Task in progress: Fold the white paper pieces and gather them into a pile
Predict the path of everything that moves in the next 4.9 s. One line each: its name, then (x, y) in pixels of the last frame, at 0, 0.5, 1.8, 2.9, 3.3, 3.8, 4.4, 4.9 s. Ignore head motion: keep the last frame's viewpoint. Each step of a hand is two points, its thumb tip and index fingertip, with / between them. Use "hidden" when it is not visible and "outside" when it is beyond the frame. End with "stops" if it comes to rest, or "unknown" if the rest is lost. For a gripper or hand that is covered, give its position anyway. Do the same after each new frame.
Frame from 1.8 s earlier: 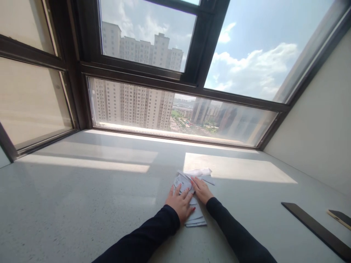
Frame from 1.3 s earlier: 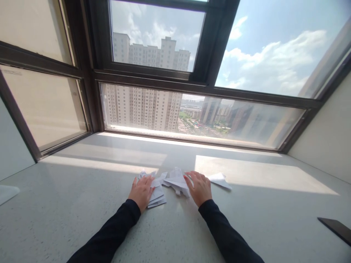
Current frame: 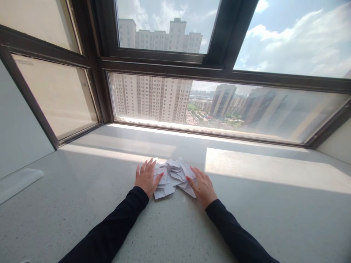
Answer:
white paper airplanes: (185, 180) (178, 180) (177, 180) (139, 170) stops
square folded white papers: (162, 183) (161, 183) (145, 177) (111, 171) stops
left hand: (163, 175)/(158, 163) (159, 176)/(162, 164) (185, 188)/(180, 172) (174, 193)/(168, 197) stops
right hand: (187, 179)/(188, 170) (178, 186)/(176, 182) (194, 174)/(189, 167) (182, 183)/(187, 195) (182, 185)/(187, 195) stops

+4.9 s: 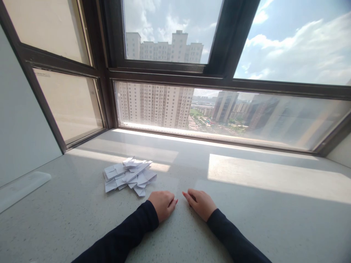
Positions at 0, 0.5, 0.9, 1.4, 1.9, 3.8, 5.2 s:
white paper airplanes: (142, 175) (142, 175) (142, 175) (142, 175) (142, 175) (142, 175) (169, 170)
square folded white papers: (114, 177) (114, 177) (114, 177) (114, 177) (114, 177) hidden (149, 179)
right hand: (184, 193)/(190, 204) (184, 193)/(192, 204) (184, 193)/(191, 204) (185, 193)/(190, 203) (185, 193)/(190, 203) (184, 193)/(190, 202) (178, 191)/(183, 185)

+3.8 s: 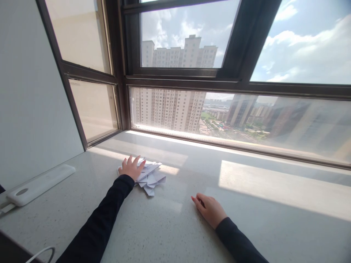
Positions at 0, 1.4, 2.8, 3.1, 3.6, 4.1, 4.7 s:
white paper airplanes: (153, 176) (179, 172) (195, 193) (206, 185) (204, 187) (201, 190) (190, 199)
right hand: (194, 197)/(199, 208) (187, 194)/(192, 189) (195, 191)/(200, 180) (209, 184)/(208, 187) (208, 185)/(207, 188) (205, 185)/(201, 184) (193, 193)/(188, 192)

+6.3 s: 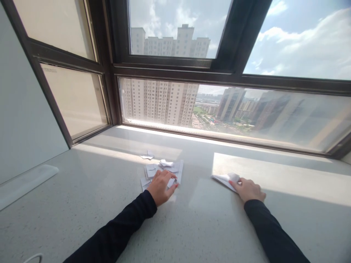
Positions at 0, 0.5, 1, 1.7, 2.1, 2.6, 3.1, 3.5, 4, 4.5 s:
square folded white papers: (152, 175) (156, 177) (182, 189) (180, 189) (186, 182) (177, 194) (177, 196) (182, 187) (222, 201) (231, 199)
left hand: (174, 185)/(175, 180) (161, 172)/(165, 169) (175, 178)/(175, 167) (179, 183)/(182, 177) (151, 181)/(146, 176) (171, 176)/(176, 182) (179, 198)/(181, 182) (179, 193)/(181, 179) (170, 179)/(170, 166) (154, 168)/(153, 163)
right hand: (232, 179)/(238, 182) (214, 171)/(206, 173) (189, 184)/(184, 185) (187, 187)/(189, 188) (192, 182)/(191, 185) (185, 190)/(184, 192) (183, 191)/(183, 191) (188, 189)/(188, 195) (222, 201)/(224, 203) (232, 199)/(237, 204)

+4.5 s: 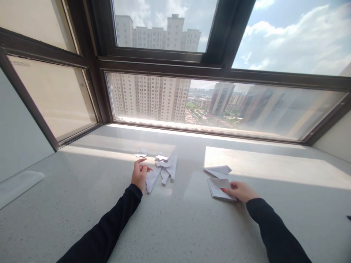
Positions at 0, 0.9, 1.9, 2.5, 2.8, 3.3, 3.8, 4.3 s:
long folded white papers: (163, 173) (164, 168) (173, 167) (170, 172) (169, 170) (173, 171) (180, 168) (188, 167)
left hand: (147, 166)/(146, 161) (159, 177)/(155, 166) (150, 162)/(149, 171) (159, 168)/(158, 169) (163, 170)/(159, 167) (173, 182)/(167, 173) (170, 185)/(170, 177) (165, 183)/(156, 171)
right hand: (222, 189)/(227, 193) (225, 173)/(227, 168) (181, 178)/(179, 176) (186, 177)/(183, 171) (178, 179)/(182, 177) (177, 180)/(178, 186) (184, 176)/(183, 176) (189, 175)/(187, 177)

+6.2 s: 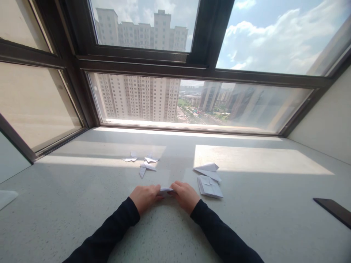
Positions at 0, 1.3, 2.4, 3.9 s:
long folded white papers: (167, 191) (222, 209) stops
small angular folded white paper: (146, 169) (158, 181) (161, 189) (165, 190)
small angular folded white paper: (151, 160) (151, 160) (153, 174) (159, 183)
left hand: (161, 197)/(156, 196) (155, 185)/(159, 182) (153, 175)/(156, 175) (166, 196)/(163, 173)
right hand: (171, 192)/(171, 194) (173, 198)/(174, 187) (161, 188)/(165, 190) (165, 187)/(163, 187)

